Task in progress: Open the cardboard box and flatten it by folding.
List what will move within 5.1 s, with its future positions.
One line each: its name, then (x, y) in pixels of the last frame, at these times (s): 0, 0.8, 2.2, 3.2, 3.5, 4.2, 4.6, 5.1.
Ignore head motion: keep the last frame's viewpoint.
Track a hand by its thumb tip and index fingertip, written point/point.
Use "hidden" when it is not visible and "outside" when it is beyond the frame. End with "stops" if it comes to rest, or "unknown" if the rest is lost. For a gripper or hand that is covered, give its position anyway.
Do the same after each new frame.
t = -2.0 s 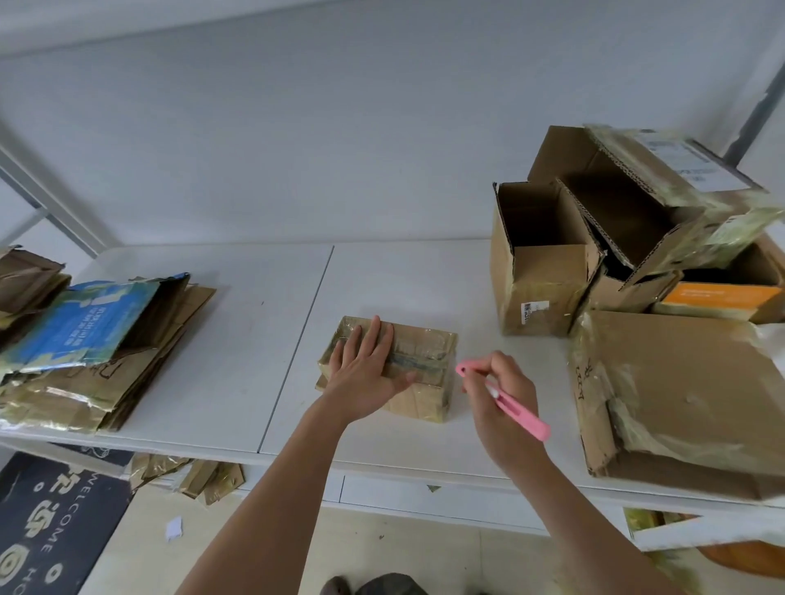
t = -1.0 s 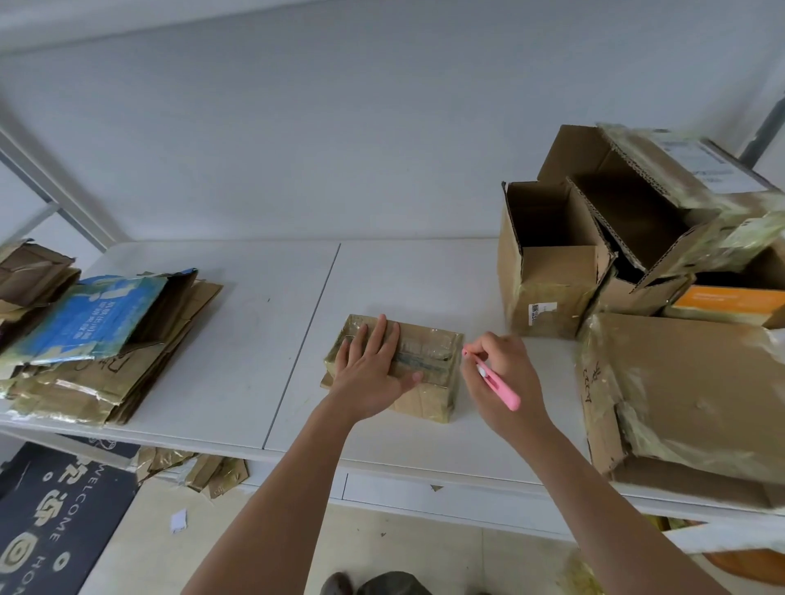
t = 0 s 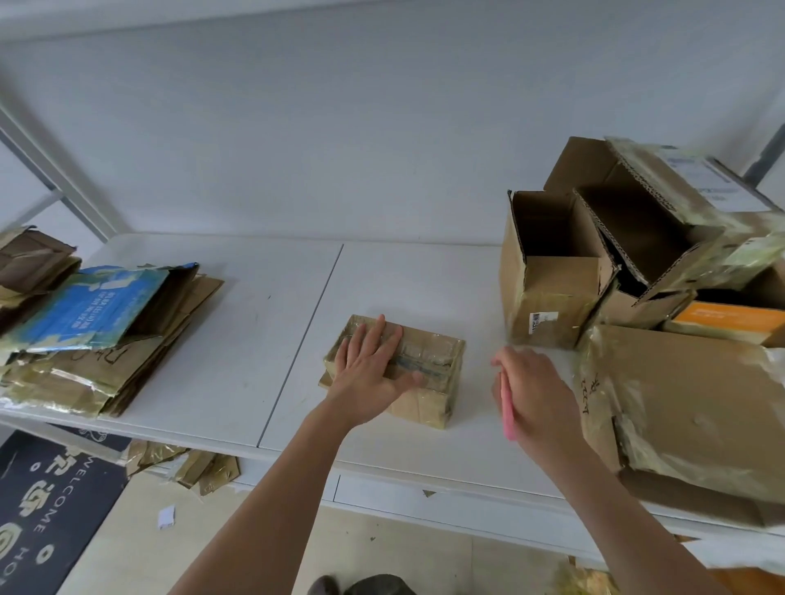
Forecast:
small taped cardboard box: (399, 368) (382, 365) (405, 342) (405, 306) (395, 370) (396, 390) (400, 395) (400, 371)
pink utility knife: (507, 402) (471, 383) stops
left hand: (420, 369)/(399, 322) (371, 370)/(346, 352) (400, 353)/(367, 300) (345, 326)/(347, 322) (351, 353)/(364, 299) (370, 396)/(379, 349) (373, 398)/(389, 347) (355, 344)/(362, 315)
right hand: (507, 378)/(498, 367) (425, 354)/(416, 329) (429, 366)/(435, 330) (432, 337)/(455, 286) (439, 366)/(449, 321) (421, 356)/(442, 325) (418, 349)/(440, 335) (451, 325)/(449, 328)

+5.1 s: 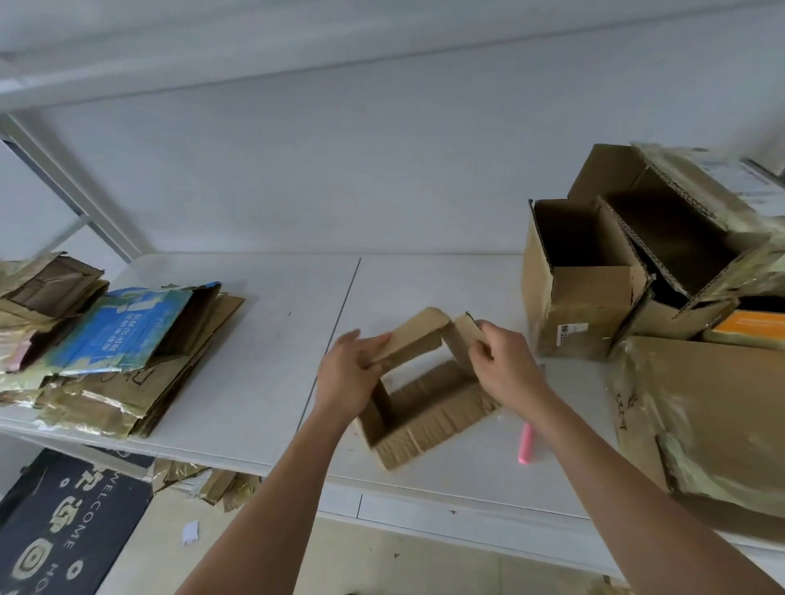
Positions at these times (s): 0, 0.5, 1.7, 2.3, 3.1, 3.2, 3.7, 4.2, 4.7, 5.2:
small taped cardboard box: (427, 389) (418, 391) (414, 374) (416, 382) (421, 339) (424, 334) (409, 359) (404, 374) (394, 391) (395, 390)
left hand: (380, 362)/(386, 332) (362, 380)/(346, 337) (392, 401)/(355, 347) (329, 405)/(348, 394) (328, 372)/(345, 361) (326, 347)/(347, 351) (351, 331)/(346, 370) (363, 371)/(335, 377) (332, 389)/(333, 376) (355, 391)/(334, 383)
right hand: (478, 341)/(476, 343) (473, 360)/(463, 360) (439, 366)/(449, 348) (450, 401)/(442, 395) (479, 320)/(471, 313) (480, 326)/(473, 318) (468, 350)/(465, 359) (455, 363)/(450, 367) (472, 428)/(435, 415) (438, 408)/(427, 397)

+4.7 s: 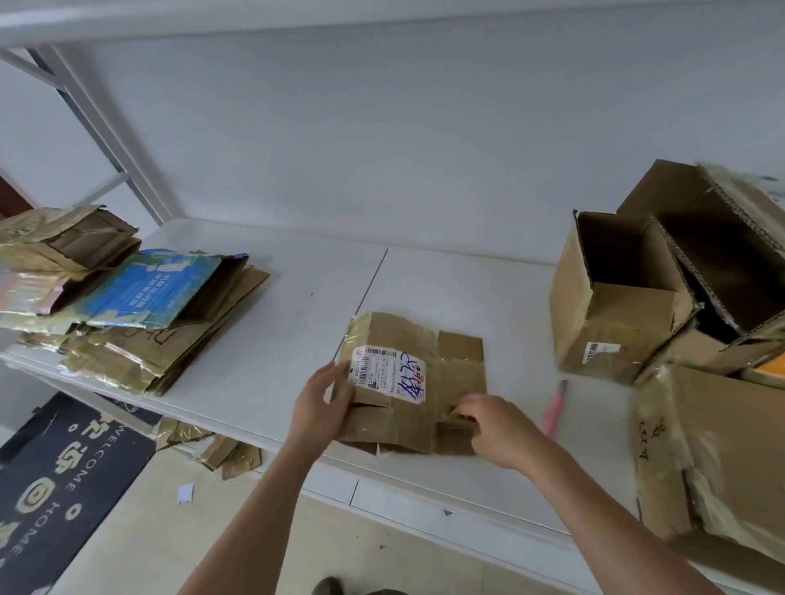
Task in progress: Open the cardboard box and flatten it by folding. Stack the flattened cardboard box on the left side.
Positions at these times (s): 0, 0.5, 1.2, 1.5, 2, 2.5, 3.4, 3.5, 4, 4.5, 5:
small taped cardboard box: (411, 385) (412, 385) (437, 328) (431, 325) (427, 333) (402, 383) (344, 308) (318, 301) (171, 277) (167, 310) (155, 282)
left hand: (349, 374)/(351, 362) (372, 380)/(351, 369) (353, 342)/(366, 340) (390, 334)/(374, 356) (356, 350)/(370, 312) (370, 435)/(382, 404) (291, 329)/(278, 335) (265, 324)/(255, 330) (119, 318)/(66, 296) (140, 333)/(141, 313) (121, 289)/(115, 284)
right hand: (485, 433)/(449, 415) (453, 408)/(442, 396) (521, 331)/(503, 329) (500, 321)/(494, 298) (511, 323)/(495, 293) (462, 394)/(445, 365) (405, 359)/(438, 330) (354, 331)/(397, 307) (183, 285)/(189, 264) (175, 311)/(188, 295) (183, 284)/(190, 281)

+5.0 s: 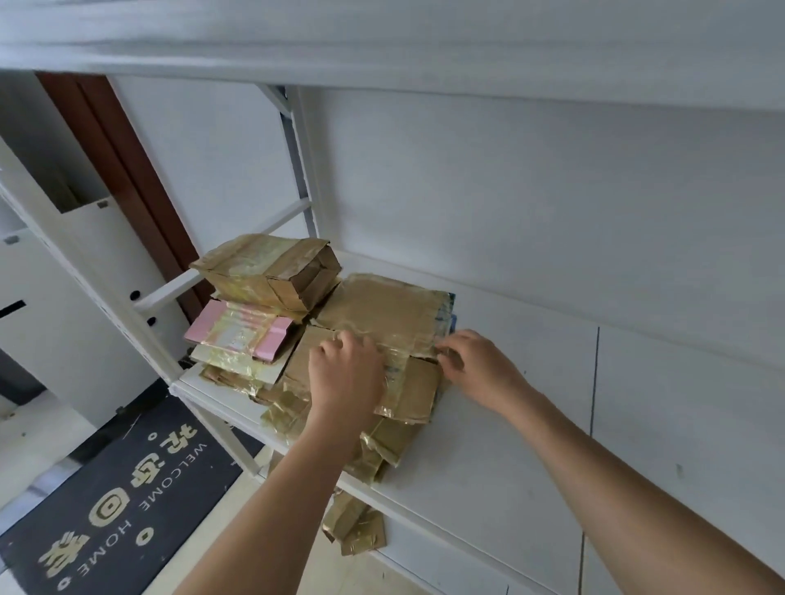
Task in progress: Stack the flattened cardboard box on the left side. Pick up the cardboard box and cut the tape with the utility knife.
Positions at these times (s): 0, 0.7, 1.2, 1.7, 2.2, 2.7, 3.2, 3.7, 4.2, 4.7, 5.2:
tall cardboard box with barcode label: outside outside outside outside (745, 408) (629, 485) (670, 491) (683, 490) (710, 506) (702, 500) (693, 490)
left hand: (376, 352)/(359, 341) (389, 460)/(395, 363) (589, 410)/(584, 376) outside outside outside outside outside outside outside outside
right hand: (440, 355)/(435, 348) (495, 403)/(482, 395) (658, 419)/(639, 406) outside outside outside outside outside outside outside outside

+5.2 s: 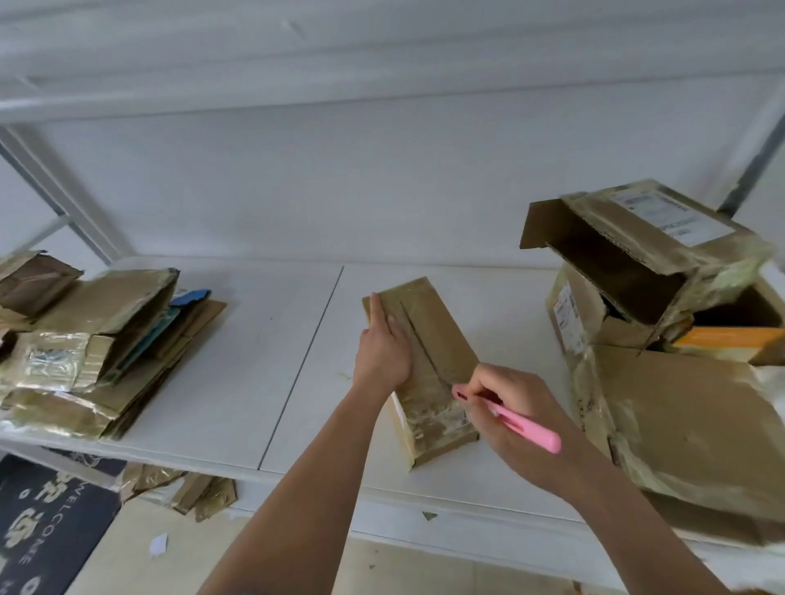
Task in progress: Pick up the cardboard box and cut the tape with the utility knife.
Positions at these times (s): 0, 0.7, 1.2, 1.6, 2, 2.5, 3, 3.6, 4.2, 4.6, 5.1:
pink utility knife: (507, 417) (564, 394) (572, 387) (564, 374) (577, 412) (628, 408) (564, 409) (583, 375) (548, 340) (555, 340) (565, 386)
tall cardboard box with barcode label: (427, 371) (431, 362) (439, 356) (439, 354) (435, 353) (435, 360) (434, 392) (430, 365) (424, 365) (422, 364) (414, 374)
left hand: (390, 313)/(371, 288) (385, 325)/(374, 300) (452, 338)/(445, 303) (454, 345)/(444, 301) (456, 345)/(443, 300) (455, 346)/(452, 305) (433, 333)/(402, 333) (443, 375)/(461, 327) (440, 379)/(459, 334) (439, 375)/(457, 334) (427, 384)/(450, 344)
right hand: (464, 395)/(473, 413) (533, 354)/(531, 346) (531, 349)/(525, 351) (525, 342)/(518, 345) (522, 378)/(518, 385) (551, 365)/(546, 376) (524, 361)/(521, 359) (522, 344)/(520, 345) (499, 319)/(492, 326) (501, 329)/(497, 339) (504, 358)/(507, 370)

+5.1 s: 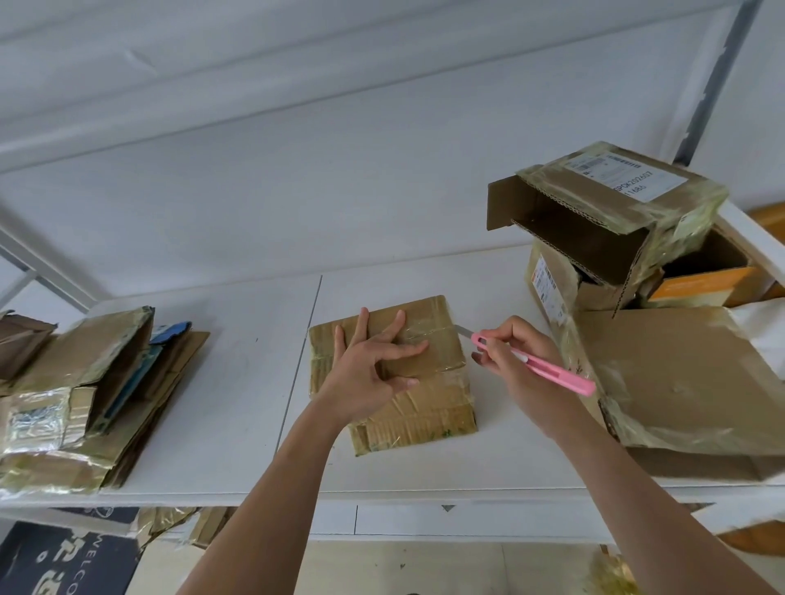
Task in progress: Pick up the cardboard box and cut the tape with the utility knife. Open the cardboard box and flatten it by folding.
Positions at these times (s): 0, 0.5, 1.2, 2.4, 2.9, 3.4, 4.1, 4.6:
pink utility knife: (530, 362) (546, 360) (531, 387) (447, 444) stops
tall cardboard box with barcode label: (394, 373) (395, 373) (390, 375) (342, 375) (340, 356) (371, 339) (381, 345) (395, 336)
left hand: (414, 380)/(429, 336) (414, 375)/(430, 333) (408, 380)/(424, 339) (324, 330)/(301, 329) (321, 357)/(317, 349) (351, 346)/(325, 305) (369, 361)/(318, 325) (340, 362)/(336, 377)
right hand: (484, 341)/(488, 353) (497, 334)/(499, 342) (486, 354)/(488, 366) (370, 357)/(383, 336) (366, 349)/(383, 336) (387, 339)/(408, 304) (428, 352)/(412, 346) (461, 347)/(444, 320)

